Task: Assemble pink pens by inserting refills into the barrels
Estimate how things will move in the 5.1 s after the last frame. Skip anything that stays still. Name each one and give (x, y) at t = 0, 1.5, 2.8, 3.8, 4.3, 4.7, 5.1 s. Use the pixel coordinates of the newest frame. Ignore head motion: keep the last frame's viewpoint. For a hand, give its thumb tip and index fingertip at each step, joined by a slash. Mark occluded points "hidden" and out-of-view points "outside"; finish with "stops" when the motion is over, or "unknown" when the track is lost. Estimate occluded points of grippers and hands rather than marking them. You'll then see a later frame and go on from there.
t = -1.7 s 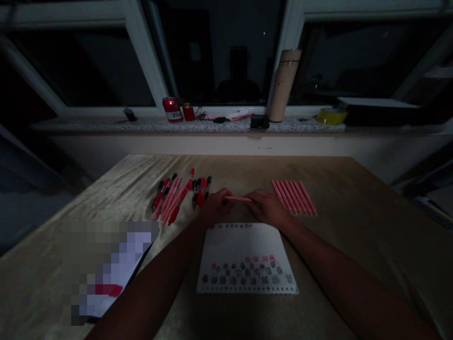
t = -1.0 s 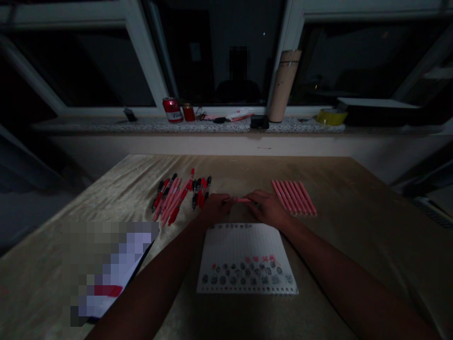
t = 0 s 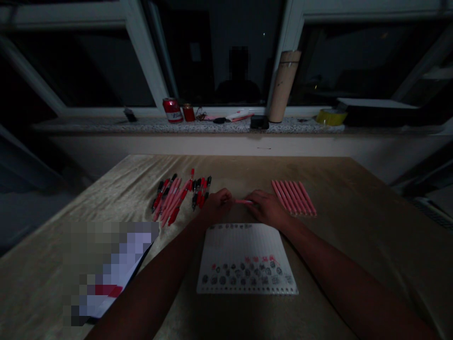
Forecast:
left hand: (234, 199)/(230, 204) (229, 191)/(225, 197) (238, 201)/(233, 202) (231, 203)/(230, 203) (231, 205)/(231, 201) (233, 199)/(233, 202) (225, 196)/(224, 201)

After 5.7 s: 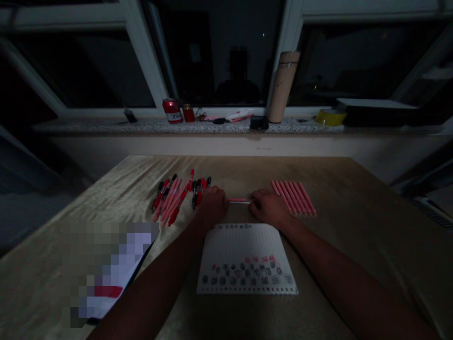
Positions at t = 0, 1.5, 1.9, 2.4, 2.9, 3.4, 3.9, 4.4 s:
left hand: (225, 198)/(224, 200) (223, 196)/(227, 194) (223, 197)/(226, 195) (224, 199)/(227, 195) (236, 206)/(236, 201) (235, 208)/(238, 204) (234, 209)/(235, 205) (232, 207)/(233, 202)

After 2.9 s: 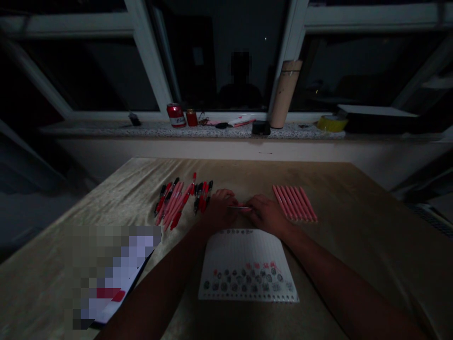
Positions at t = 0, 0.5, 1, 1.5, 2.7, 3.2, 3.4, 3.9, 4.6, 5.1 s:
pink pen barrel: (246, 209) (247, 205) (251, 205) (255, 205) (251, 204) (249, 199) (245, 201) stops
left hand: (238, 210)/(237, 205) (236, 213)/(239, 209) (235, 214)/(236, 209) (234, 211)/(234, 206) (233, 210)/(234, 204) (229, 207)/(232, 200) (229, 205)/(232, 198) (211, 182)/(221, 183) (220, 186)/(226, 186) (237, 205)/(237, 204)
right hand: (250, 212)/(246, 209) (254, 210)/(248, 206) (257, 206)/(252, 203) (258, 205)/(253, 203) (260, 204)/(254, 200) (258, 201)/(252, 200) (255, 200)/(251, 196) (285, 181)/(268, 180) (261, 192)/(257, 189) (255, 203)/(249, 201)

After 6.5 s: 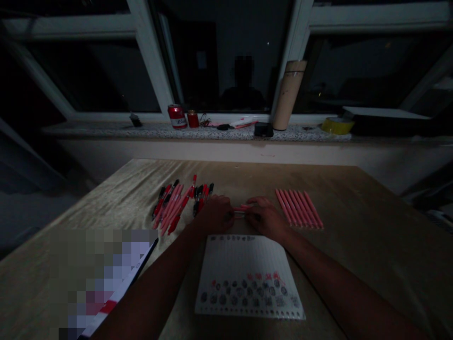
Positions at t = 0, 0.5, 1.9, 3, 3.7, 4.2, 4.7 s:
left hand: (233, 219)/(232, 216) (235, 216)/(233, 216) (244, 213)/(240, 212) (244, 213)/(243, 211) (234, 206)/(233, 206) (233, 205)/(232, 204) (236, 207)/(236, 206)
right hand: (250, 217)/(244, 215) (250, 217)/(245, 215) (249, 212)/(246, 212) (249, 212)/(243, 210) (256, 206)/(251, 203) (253, 208)/(247, 206) (252, 209)/(247, 208)

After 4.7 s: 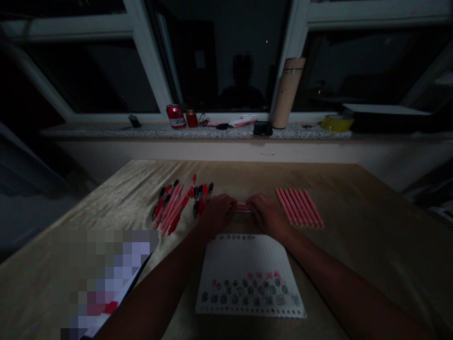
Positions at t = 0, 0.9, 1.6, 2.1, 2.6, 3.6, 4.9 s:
pink pen barrel: (243, 203) (253, 198) (257, 195) (257, 196) (254, 198) (250, 204) hidden
white pen refill: (243, 212) (243, 212) (241, 211) (240, 210) (232, 184) (239, 200) (247, 202)
left hand: (235, 206)/(235, 205) (233, 205)/(234, 203) (226, 211)/(227, 210) (227, 206)/(226, 208) (216, 184)/(217, 187) (230, 197)/(229, 200) (234, 213)/(232, 213)
right hand: (252, 208)/(247, 207) (258, 202)/(256, 190) (258, 200)/(255, 195) (258, 201)/(255, 195) (257, 201)/(251, 196) (254, 209)/(245, 203) (257, 209)/(250, 204)

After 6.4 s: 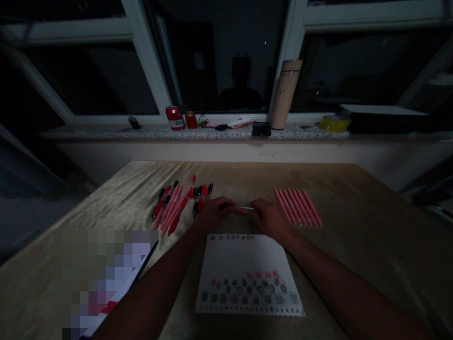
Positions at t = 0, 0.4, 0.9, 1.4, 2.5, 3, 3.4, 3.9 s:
pink pen front section: (240, 212) (240, 212) (240, 212) (240, 210) (234, 197) (236, 199) (237, 201) (240, 203)
left hand: (233, 208)/(234, 208) (235, 209)/(236, 208) (237, 210)/(237, 206) (234, 211)/(234, 207) (227, 198)/(228, 196) (229, 199)/(231, 197) (231, 201)/(233, 200) (232, 203)/(234, 201)
right hand: (254, 211)/(251, 210) (254, 212)/(250, 210) (253, 214)/(247, 211) (253, 212)/(247, 209) (258, 207)/(253, 203) (256, 209)/(251, 205) (255, 211)/(248, 205) (251, 213)/(245, 202)

